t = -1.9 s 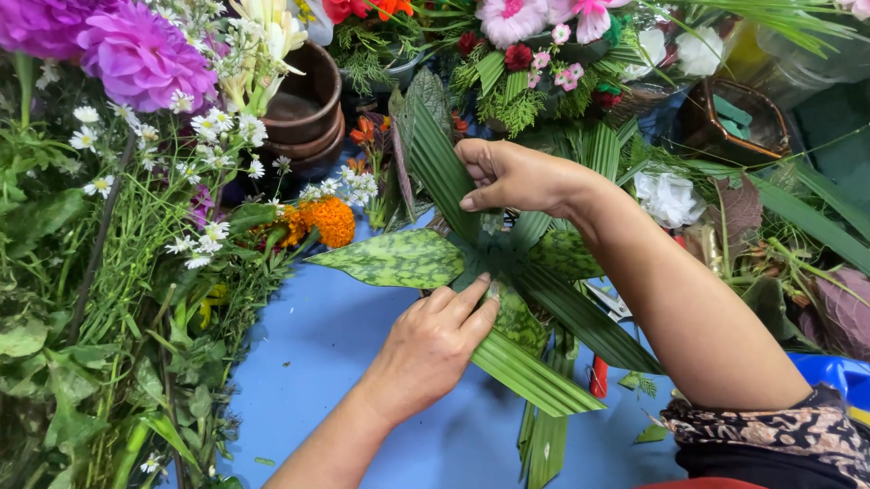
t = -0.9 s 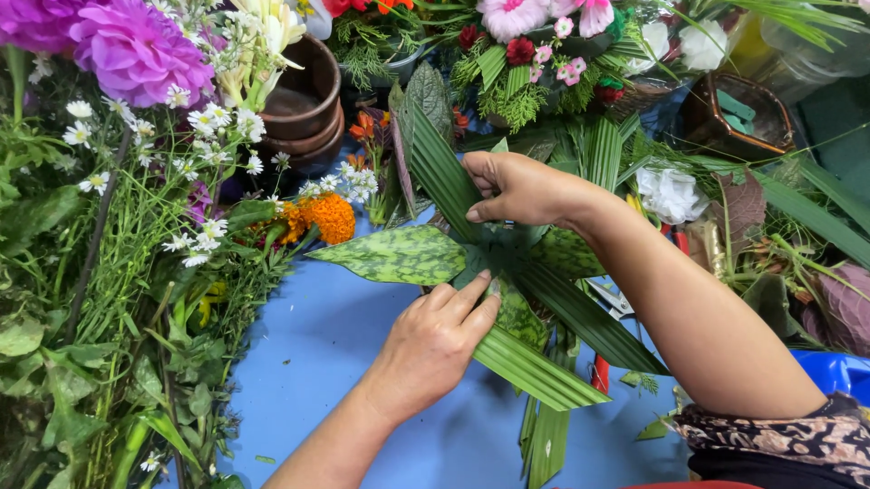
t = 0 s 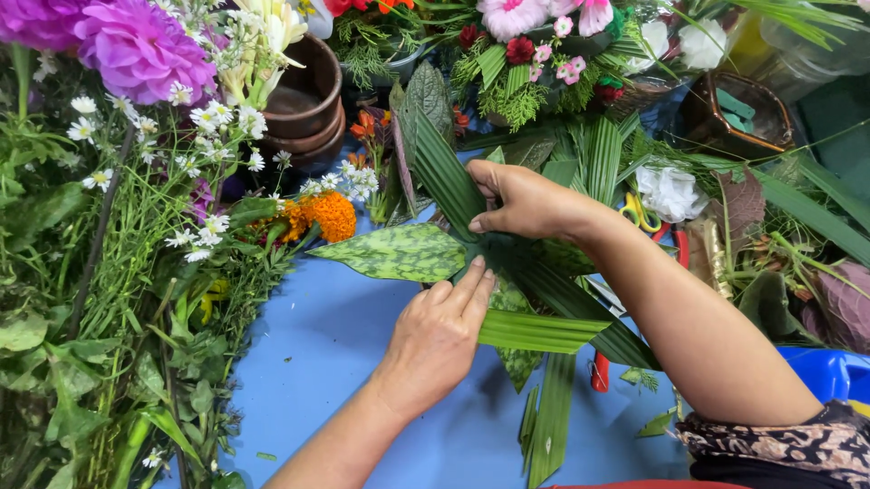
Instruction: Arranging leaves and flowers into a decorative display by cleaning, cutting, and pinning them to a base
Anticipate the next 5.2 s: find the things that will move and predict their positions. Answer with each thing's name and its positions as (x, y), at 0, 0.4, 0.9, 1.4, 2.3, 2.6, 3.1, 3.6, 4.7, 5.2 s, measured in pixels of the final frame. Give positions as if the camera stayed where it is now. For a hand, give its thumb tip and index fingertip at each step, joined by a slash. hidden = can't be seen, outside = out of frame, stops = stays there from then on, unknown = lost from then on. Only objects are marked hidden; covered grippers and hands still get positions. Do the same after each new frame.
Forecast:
pleated palm leaf piece: (585, 310) (585, 310) (585, 310) (580, 291) (579, 293) (656, 258) (669, 229) (611, 302) (570, 301) (559, 296)
right hand: (472, 230)/(489, 198) (476, 235)/(489, 200) (579, 192)/(558, 159) (621, 311)/(611, 288) (626, 321)/(612, 314) (696, 283)/(684, 261) (684, 243)/(632, 268) (648, 313)/(642, 323) (598, 345)/(588, 295) (559, 317)/(535, 277)

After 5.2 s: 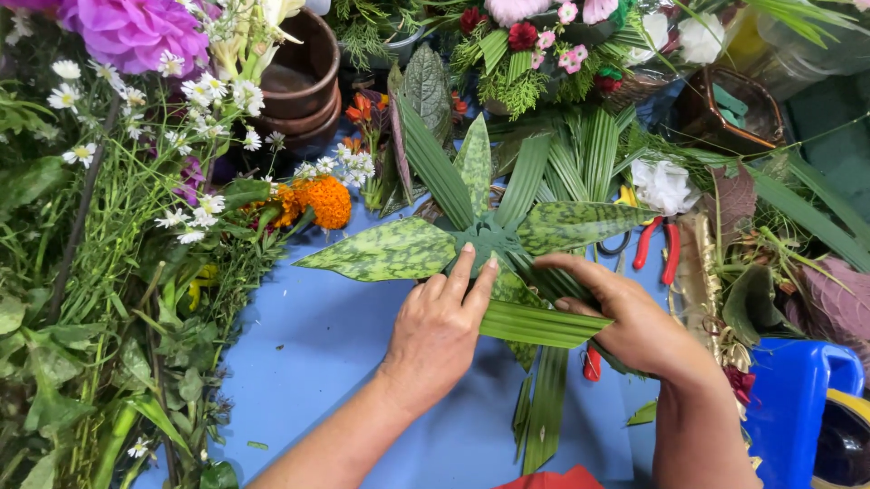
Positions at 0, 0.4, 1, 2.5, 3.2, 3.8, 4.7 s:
pleated palm leaf piece: (534, 325) (535, 323) (535, 322) (517, 320) stops
pleated palm leaf piece: (560, 285) (562, 283) (553, 276) (584, 316) stops
pleated palm leaf piece: (523, 179) (523, 179) (523, 179) (523, 179) (573, 164) (649, 145) (681, 138)
wicker basket with floral foam and mottled leaves: (485, 240) (489, 240) (488, 238) (496, 238) (498, 233) (505, 232) (506, 233)
left hand: (459, 306)/(492, 263) (457, 306)/(491, 262) (458, 308)/(491, 262) (444, 314)/(487, 264) stops
right hand: (559, 306)/(536, 266) (568, 303)/(544, 270) (558, 293)/(536, 263) (618, 190)/(600, 184) (598, 178)/(586, 160) (636, 163)/(685, 128) (670, 159)/(681, 148)

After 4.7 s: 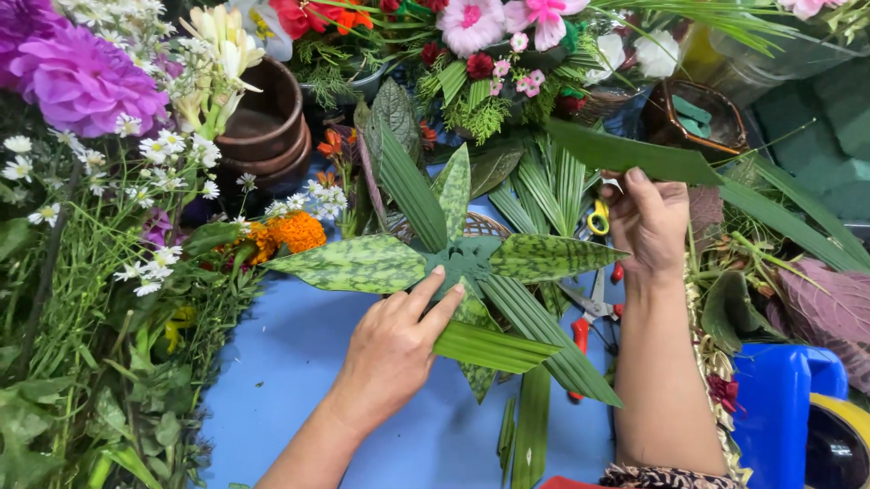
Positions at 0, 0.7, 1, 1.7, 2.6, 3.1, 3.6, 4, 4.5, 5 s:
pleated palm leaf piece: (489, 348) (492, 349) (492, 348) (497, 350) (358, 312) (352, 289) (352, 287) (363, 289) (378, 278) (388, 284)
pleated palm leaf piece: (632, 155) (626, 164) (558, 182) (524, 177) (441, 245) (399, 256) (399, 255) (401, 255) (409, 258) (406, 261)
wicker basket with floral foam and mottled leaves: (461, 261) (457, 263) (454, 264) (451, 266) (440, 259) stops
long green leaf offcuts: (530, 425) (530, 425) (530, 425) (530, 425) (530, 425) (530, 425) (530, 425) (527, 411) (552, 335) (550, 273)
left hand: (419, 339)/(458, 288) (420, 336)/(456, 289) (421, 334)/(455, 290) (421, 332)/(457, 286) (421, 320)/(457, 299) (412, 309)/(434, 269) (413, 307)/(436, 265) (419, 311)/(442, 270) (422, 302)/(438, 263) (424, 306)/(437, 263)
right hand: (627, 175)/(637, 164) (627, 176)/(648, 157) (563, 197)/(570, 165) (529, 187)/(568, 120) (467, 269)/(465, 260) (603, 280)/(624, 285) (611, 385)/(606, 382) outside/(484, 481) (527, 398)/(524, 355) (533, 289)/(519, 275)

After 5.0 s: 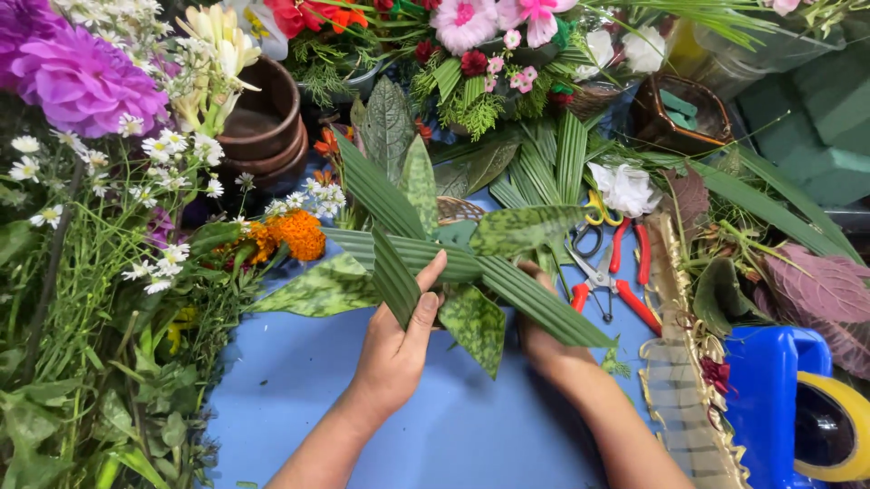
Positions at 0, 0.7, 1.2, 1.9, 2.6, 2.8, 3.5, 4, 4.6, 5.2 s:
pleated palm leaf piece: (393, 278) (392, 280) (352, 272) (353, 268) (340, 263) (348, 258) (373, 184) (372, 184) (383, 181) (381, 179)
pleated palm leaf piece: (411, 255) (412, 257) (399, 248) (407, 248) (400, 240) (405, 238) (437, 182) (438, 186) stops
red-handled snips: (601, 284) (590, 295) (598, 289) (605, 284) (653, 252) (624, 276) (571, 274) (552, 277) stops
left hand: (430, 298)/(440, 257) (431, 299)/(441, 258) (411, 291)/(428, 249) (412, 293)/(436, 258) (404, 288)/(430, 253) (412, 287)/(441, 249) (433, 220)/(469, 204) stops
right hand: (532, 281)/(518, 268) (571, 328)/(605, 279) (594, 310)/(622, 286) (602, 314)/(629, 277) (639, 271)/(625, 229) (615, 286)/(591, 238) (561, 300)/(548, 257) (546, 302)/(539, 269) (543, 300)/(541, 277) (542, 291)/(572, 279)

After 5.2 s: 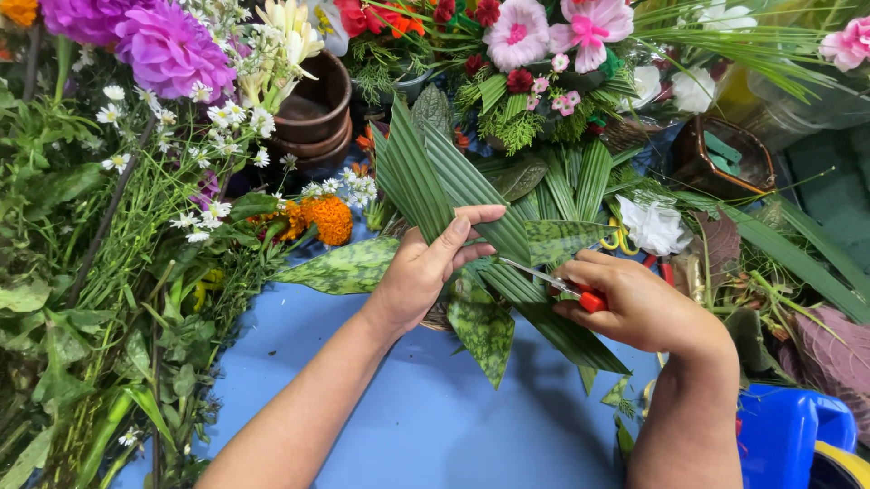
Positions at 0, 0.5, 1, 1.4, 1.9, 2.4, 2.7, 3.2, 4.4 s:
pleated palm leaf piece: (417, 174) (408, 176) (435, 182) (456, 221) (479, 276) (473, 283) (528, 333) stops
pleated palm leaf piece: (474, 192) (467, 187) (479, 192) (493, 243) (516, 252) (657, 190) (638, 188) (672, 178) (522, 179)
red-handled snips: (567, 287) (598, 276) (628, 250) (622, 237) (579, 272) stops
wicker basket with floral foam and mottled leaves: (468, 270) (468, 270) (468, 270) (468, 270) (468, 270) (474, 246) (467, 250) (472, 251) (448, 250)
left hand: (465, 221)/(498, 216) (459, 218)/(491, 206) (477, 227)/(507, 219) (481, 266)/(508, 266) (498, 311)/(519, 323) (438, 297)/(472, 256) (456, 314)/(490, 276) (448, 322)/(487, 283) (454, 303)/(484, 275)
right hand: (557, 310)/(589, 303) (582, 295)/(588, 286) (602, 241)/(638, 244) (599, 240)/(646, 236) (527, 287)/(521, 284) (651, 213)/(658, 180) (637, 205)/(645, 181) (667, 194)/(673, 185) (524, 193)/(525, 182)

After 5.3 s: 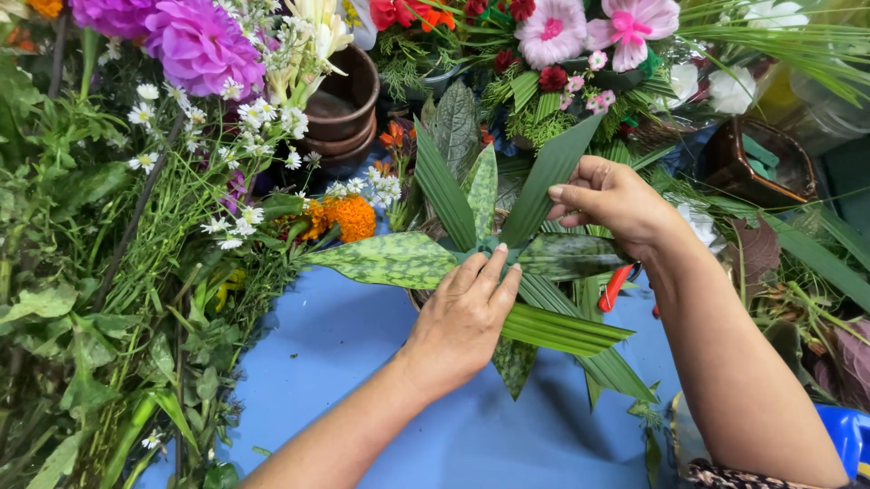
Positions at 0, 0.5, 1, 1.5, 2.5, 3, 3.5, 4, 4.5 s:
pleated palm leaf piece: (561, 331) (560, 330) (560, 332) (560, 333) (562, 350) (561, 351) (557, 355) stops
pleated palm leaf piece: (546, 182) (541, 181) (542, 180) (514, 226) (613, 173) (617, 173) (537, 227) (530, 228) (527, 228)
right hand: (548, 193)/(553, 190) (565, 152)/(565, 153) (569, 136)/(575, 114) (516, 212)/(511, 198) (527, 238)/(529, 230) (520, 238)/(524, 232) (524, 245)/(528, 235) (521, 244)/(518, 233) (519, 244)/(514, 233)

